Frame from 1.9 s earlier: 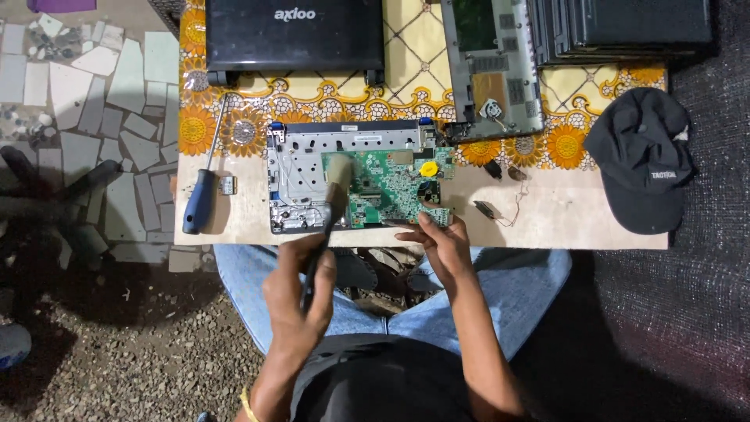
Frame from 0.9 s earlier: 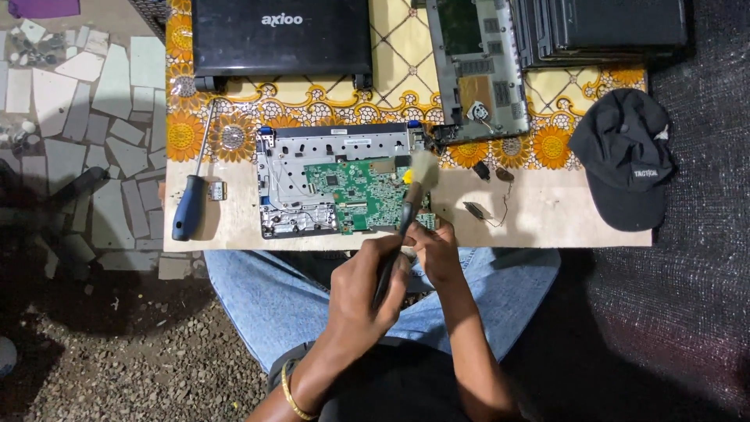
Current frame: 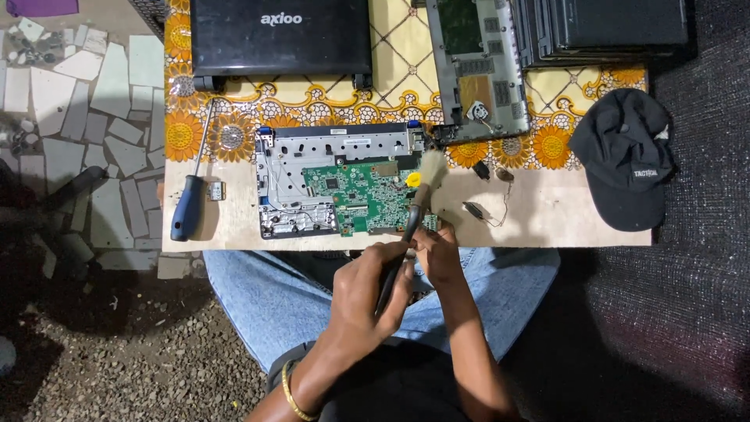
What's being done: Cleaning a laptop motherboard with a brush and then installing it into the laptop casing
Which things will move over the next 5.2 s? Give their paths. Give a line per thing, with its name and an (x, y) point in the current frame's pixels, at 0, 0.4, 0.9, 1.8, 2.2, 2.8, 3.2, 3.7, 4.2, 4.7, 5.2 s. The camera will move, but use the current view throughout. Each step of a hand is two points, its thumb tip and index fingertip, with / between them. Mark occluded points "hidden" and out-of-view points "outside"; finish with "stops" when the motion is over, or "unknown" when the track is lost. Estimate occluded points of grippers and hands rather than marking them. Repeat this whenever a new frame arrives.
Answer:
black-handled paintbrush: (410, 226) (411, 254) (385, 228) (392, 235) (353, 234) (317, 221) (374, 231) (347, 234) (350, 238) (356, 230) (341, 219)
left hand: (410, 268)/(407, 250) (407, 283)/(406, 273) (382, 269)/(382, 252) (375, 257)/(378, 248) (324, 262)/(323, 259) (295, 247)/(295, 243) (368, 282)/(369, 270) (337, 257)/(349, 267) (340, 256)/(341, 274) (348, 257)/(349, 272) (345, 254)/(349, 259)
right hand: (415, 232)/(421, 226) (425, 251)/(404, 228) (418, 223)/(417, 214) (418, 232)/(415, 215) (422, 223)/(415, 214) (419, 224)/(418, 207) (417, 222)/(413, 216) (419, 221)/(418, 209) stops

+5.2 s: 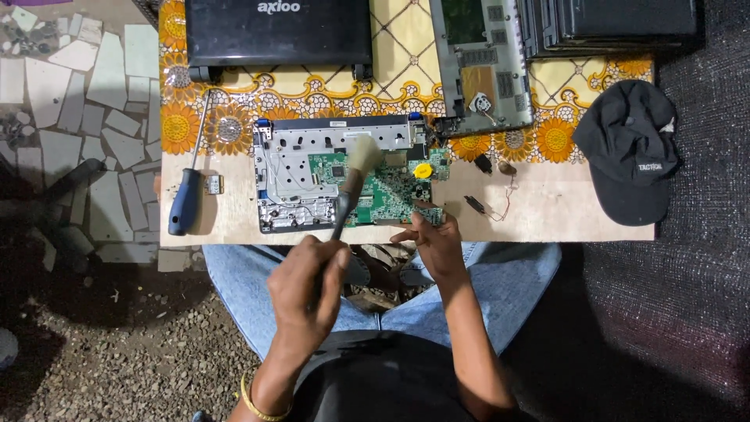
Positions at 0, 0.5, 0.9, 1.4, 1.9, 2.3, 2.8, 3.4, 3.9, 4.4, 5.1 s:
black-handled paintbrush: (341, 216) (323, 217) (296, 215) (333, 222) (356, 240) (343, 240) (320, 234) (321, 234) (369, 250) (363, 252) (365, 258)
green laptop motherboard: (380, 184) (386, 181) (387, 180) (388, 180) (390, 179) (387, 178) (389, 178) (389, 177) (389, 176) (388, 175) (394, 171)
left hand: (345, 252)/(349, 256) (329, 248)/(330, 251) (300, 239)/(305, 239) (326, 253)/(333, 259) (353, 268)/(356, 278) (342, 267)/(347, 272) (312, 257)/(319, 262) (310, 258)/(319, 258) (362, 273)/(365, 281) (355, 277)/(360, 286) (359, 281)/(363, 290)

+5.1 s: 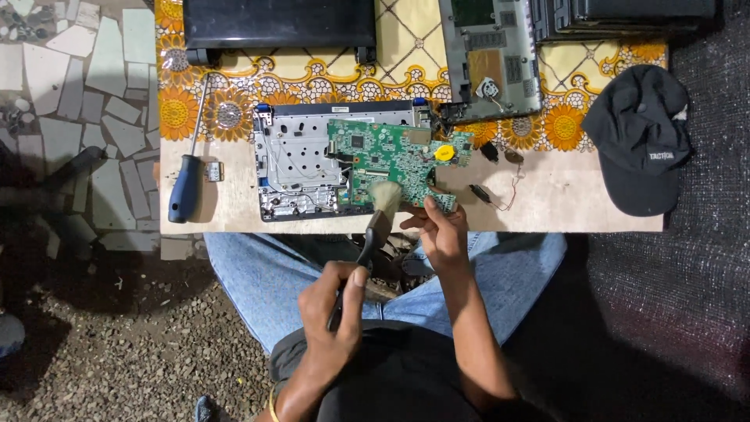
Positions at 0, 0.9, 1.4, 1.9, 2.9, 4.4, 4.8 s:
black-handled paintbrush: (367, 251) (351, 269) (341, 261) (394, 251) (380, 236) (372, 252) (386, 222)
green laptop motherboard: (396, 162) (398, 158) (398, 156) (395, 159) (387, 159) (411, 147) (414, 150)
left hand: (361, 275)/(365, 284) (340, 287)/(346, 297) (327, 291)/(333, 294) (403, 279)/(395, 284) (380, 261)/(384, 268) (372, 240)/(376, 261) (380, 235)/(386, 247)
right hand: (429, 203)/(427, 193) (430, 201)/(426, 199) (430, 201)/(429, 196) (430, 202)/(431, 193) (448, 198)/(431, 208) (434, 206)/(424, 186) (430, 211)/(418, 188)

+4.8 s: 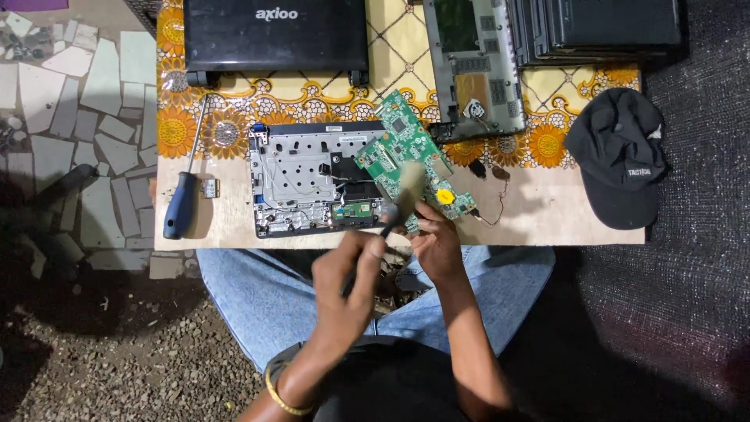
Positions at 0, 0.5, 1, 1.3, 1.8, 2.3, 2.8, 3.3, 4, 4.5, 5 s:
black-handled paintbrush: (384, 232) (336, 201) (409, 248) (368, 223) (375, 227) (408, 242) (427, 251) (388, 233) (404, 242) (364, 221) (425, 266)
green laptop motherboard: (409, 166) (406, 167) (392, 169) (396, 170) (397, 168) (392, 172) (389, 175) (386, 173) (386, 170) (388, 176) (382, 178)
left hand: (379, 244)/(385, 256) (354, 231)/(345, 223) (408, 273)/(411, 268) (387, 255)/(375, 245) (372, 262)/(369, 252) (408, 279)/(406, 269) (423, 288)/(421, 281) (398, 276)/(394, 267) (405, 282)/(404, 277) (384, 263)/(375, 250) (423, 289)/(422, 292)
right hand: (425, 224)/(413, 202) (422, 221)/(414, 208) (431, 238)/(410, 206) (413, 226)/(407, 202) (415, 226)/(411, 203) (419, 246)/(409, 210) (416, 245)/(412, 227) (406, 234)/(400, 206) (412, 223)/(405, 203) (410, 233)/(407, 206) (412, 238)/(406, 212)

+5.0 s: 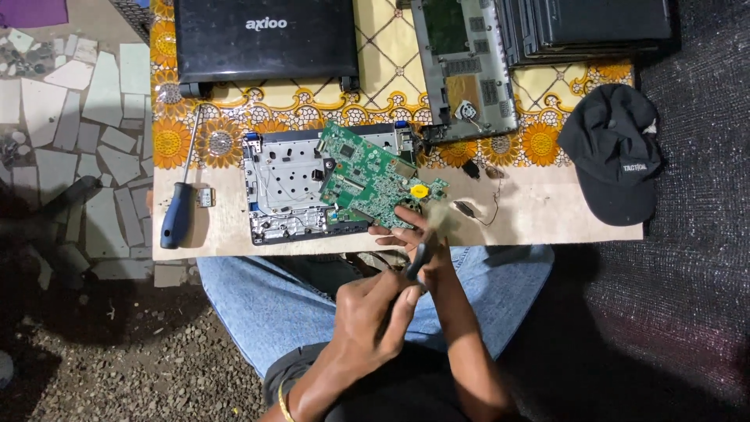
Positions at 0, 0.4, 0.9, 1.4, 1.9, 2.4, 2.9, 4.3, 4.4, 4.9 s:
black-handled paintbrush: (415, 267) (404, 251) (411, 240) (396, 233) (366, 225) (335, 214) (295, 206) (371, 243) (352, 239) (319, 235)
left hand: (413, 291)/(413, 294) (416, 284)/(406, 293) (423, 273)/(413, 274) (397, 276)/(397, 262) (374, 265)/(361, 227) (346, 244)/(333, 218) (294, 230)/(287, 207) (363, 272)/(363, 253) (341, 266)/(341, 246) (326, 276)/(309, 253)

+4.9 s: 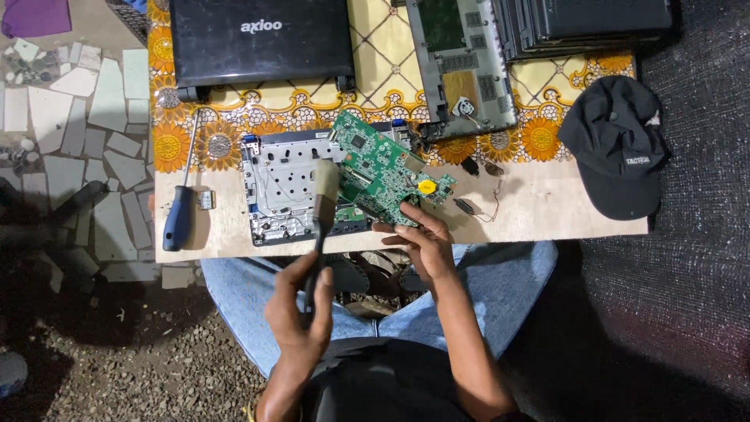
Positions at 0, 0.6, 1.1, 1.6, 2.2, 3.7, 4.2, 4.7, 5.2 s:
black-handled paintbrush: (320, 237) (350, 260) (361, 251) (392, 274) (369, 264) (384, 267) (400, 246) (374, 236) (377, 233)
green laptop motherboard: (382, 175) (384, 170) (388, 163) (384, 166) (388, 170) (395, 162) (393, 167) (395, 165) (388, 163)
left hand: (328, 277)/(311, 255) (349, 296)/(348, 280) (359, 292)/(358, 269) (389, 311)/(388, 290) (365, 292)/(365, 272) (380, 295)/(377, 282) (403, 280)/(397, 265) (378, 267)/(373, 252) (380, 267)/(371, 253)
right hand: (402, 233)/(401, 203) (407, 230)/(406, 201) (418, 225)/(408, 198) (430, 212)/(405, 197) (422, 215)/(408, 202) (425, 214)/(412, 199) (414, 222)/(404, 214) (408, 223)/(405, 205) (400, 229)/(397, 201)

